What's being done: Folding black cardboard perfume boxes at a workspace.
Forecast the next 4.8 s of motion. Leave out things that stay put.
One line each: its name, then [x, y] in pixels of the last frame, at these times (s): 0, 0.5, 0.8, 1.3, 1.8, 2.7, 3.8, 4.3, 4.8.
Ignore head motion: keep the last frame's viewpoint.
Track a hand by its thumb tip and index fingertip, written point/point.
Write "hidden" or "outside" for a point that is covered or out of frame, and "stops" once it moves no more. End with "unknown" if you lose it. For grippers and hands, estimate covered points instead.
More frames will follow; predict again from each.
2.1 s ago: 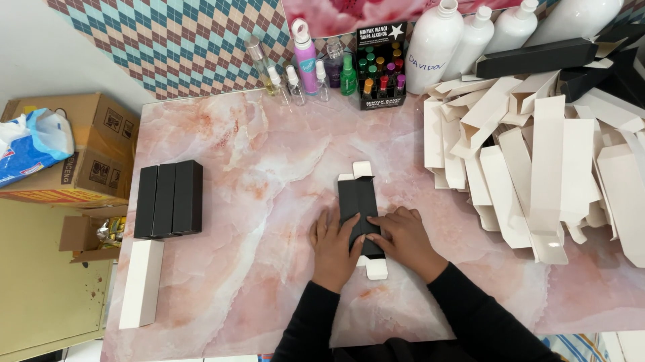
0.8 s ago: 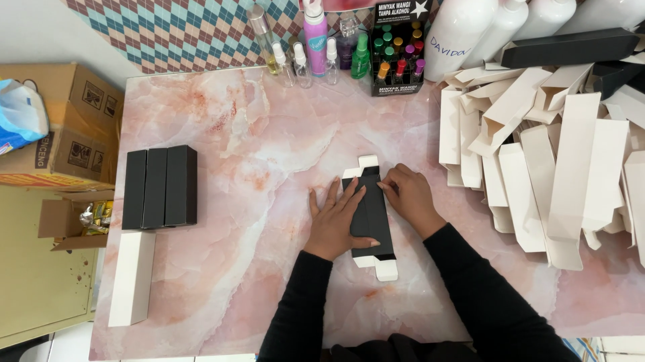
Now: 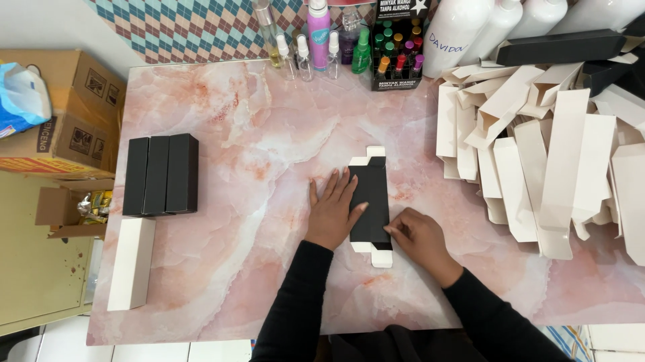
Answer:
black cardboard perfume box: [370, 205] [371, 206] [369, 206] [370, 205] [374, 206] [378, 213] stops
left hand: [366, 204]/[355, 177] [363, 201]/[355, 178] [362, 198]/[356, 178] [361, 198]/[355, 177] [374, 218]/[360, 182] [381, 228]/[373, 190] stops
right hand: [388, 232]/[395, 231] [368, 166]/[372, 168] [368, 194]/[373, 194] [368, 239]/[372, 235] [378, 215]/[378, 198] [386, 170]/[391, 170] [398, 246]/[402, 241] [378, 175]/[387, 152] [376, 183]/[382, 175]

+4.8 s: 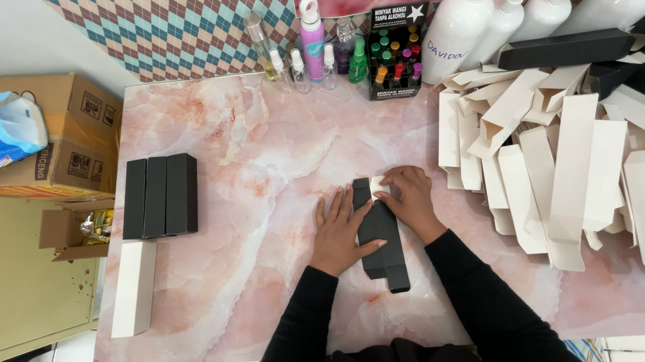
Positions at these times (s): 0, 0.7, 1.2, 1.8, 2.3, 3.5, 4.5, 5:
black cardboard perfume box: [379, 229] [370, 243] [372, 245] [367, 253] [364, 254] [374, 223] [361, 218] [366, 218]
left hand: [384, 243]/[370, 200] [364, 218]/[360, 200] [362, 214]/[361, 206] [359, 209]/[358, 205] [356, 212]/[355, 207] [386, 248]/[353, 198] [349, 226]/[339, 202] [365, 227]/[365, 208]
right hand: [375, 194]/[381, 186] [370, 206]/[374, 195] [370, 208]/[374, 196] [362, 228]/[378, 205] [364, 221]/[371, 208] [392, 237]/[392, 235] [384, 234]/[400, 197] [374, 238]/[376, 230]

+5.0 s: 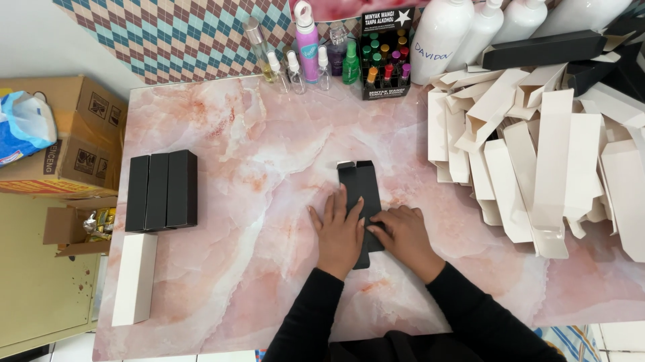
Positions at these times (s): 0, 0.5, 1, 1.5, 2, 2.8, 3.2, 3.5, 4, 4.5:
black cardboard perfume box: [362, 209] [366, 210] [365, 208] [365, 207] [365, 207] [363, 208] [364, 208] [365, 207] [360, 203] [380, 207]
left hand: [361, 217]/[362, 200] [368, 220]/[356, 192] [366, 216]/[354, 189] [364, 216]/[355, 190] [364, 215]/[353, 189] [356, 211]/[353, 189] [365, 214]/[349, 186] [368, 219]/[349, 188] [373, 228]/[344, 184] [372, 228]/[369, 201]
right hand: [370, 229]/[372, 221] [376, 172]/[382, 172] [382, 217]/[393, 221] [372, 202]/[378, 204] [356, 171]/[363, 172] [366, 234]/[375, 236] [372, 224]/[381, 202] [370, 224]/[380, 195] [369, 236]/[378, 210] [392, 235]/[402, 210]

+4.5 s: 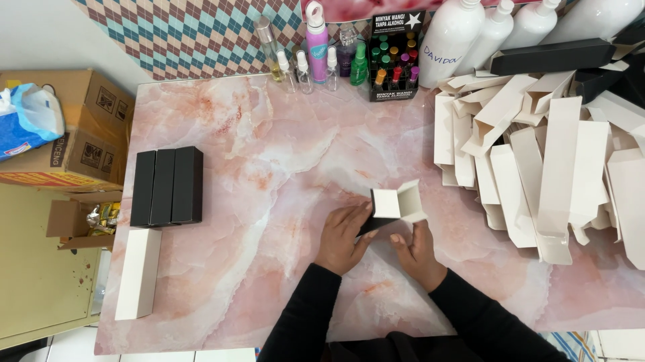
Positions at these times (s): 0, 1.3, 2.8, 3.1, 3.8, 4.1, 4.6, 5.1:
black cardboard perfume box: [383, 210] [388, 251] [386, 252] [391, 216] [388, 248] [385, 250] [382, 256] [384, 250]
left hand: [375, 230]/[373, 204] [385, 277]/[390, 251] [385, 277]/[384, 262] [379, 265]/[368, 249] [385, 276]/[383, 250] [381, 275]/[380, 251] [381, 273]/[367, 254] [379, 270]/[379, 258]
right hand: [394, 238]/[404, 213] [394, 274]/[399, 257] [392, 276]/[393, 264] [422, 263]/[462, 246] [397, 272]/[405, 230] [397, 273]/[391, 252] [399, 268]/[397, 262] [396, 270]/[391, 262]

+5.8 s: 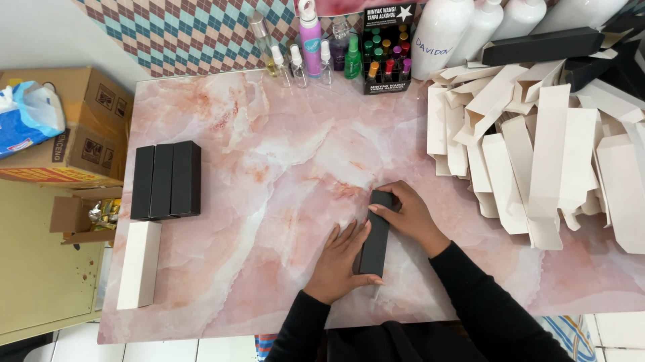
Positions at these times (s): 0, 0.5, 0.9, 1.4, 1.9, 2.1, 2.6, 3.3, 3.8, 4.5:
black cardboard perfume box: [375, 232] [373, 221] [372, 246] [382, 243] [379, 241] [377, 241] [384, 244] [378, 233] [376, 229] [374, 229]
left hand: [383, 285]/[369, 225] [367, 268]/[352, 223] [372, 267]/[385, 231] [384, 263]/[384, 242] [385, 260]/[378, 248] [382, 262]/[378, 255] [388, 279]/[361, 224] [386, 281]/[368, 229] [384, 277]/[362, 227] [385, 275]/[376, 231]
right hand: [374, 209]/[378, 194] [402, 194]/[402, 196] [380, 267]/[375, 231] [391, 263]/[395, 217] [392, 258]/[389, 251] [391, 260]/[385, 253] [394, 216]/[391, 202] [374, 228]/[386, 192] [397, 187]/[393, 181] [383, 183]/[381, 179]

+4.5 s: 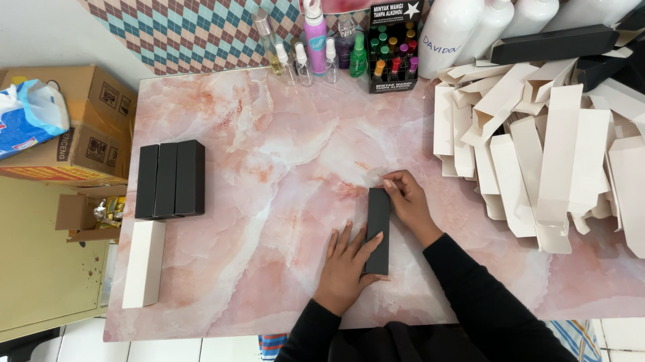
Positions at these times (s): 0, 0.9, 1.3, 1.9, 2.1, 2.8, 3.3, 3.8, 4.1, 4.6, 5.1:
black cardboard perfume box: [378, 231] [375, 224] [377, 226] [376, 224] [376, 222] [371, 215] [356, 202] [299, 212] [258, 203] [208, 166] [199, 160]
left hand: [389, 279]/[380, 233] [382, 270]/[370, 230] [389, 270]/[366, 225] [383, 269]/[362, 226] [382, 269]/[365, 228] [374, 259]/[362, 228] [339, 241]/[329, 222] [295, 253]/[285, 241] [264, 246]/[253, 229] [219, 201]/[210, 175] [220, 189]/[202, 169]
right hand: [387, 184]/[384, 180] [392, 182]/[387, 177] [375, 239]/[371, 184] [394, 180]/[391, 167] [392, 180]/[387, 171] [384, 180]/[377, 176] [379, 182]/[381, 167] [308, 216]/[327, 170] [269, 212]/[262, 185] [224, 176]/[210, 157] [219, 175]/[205, 149]

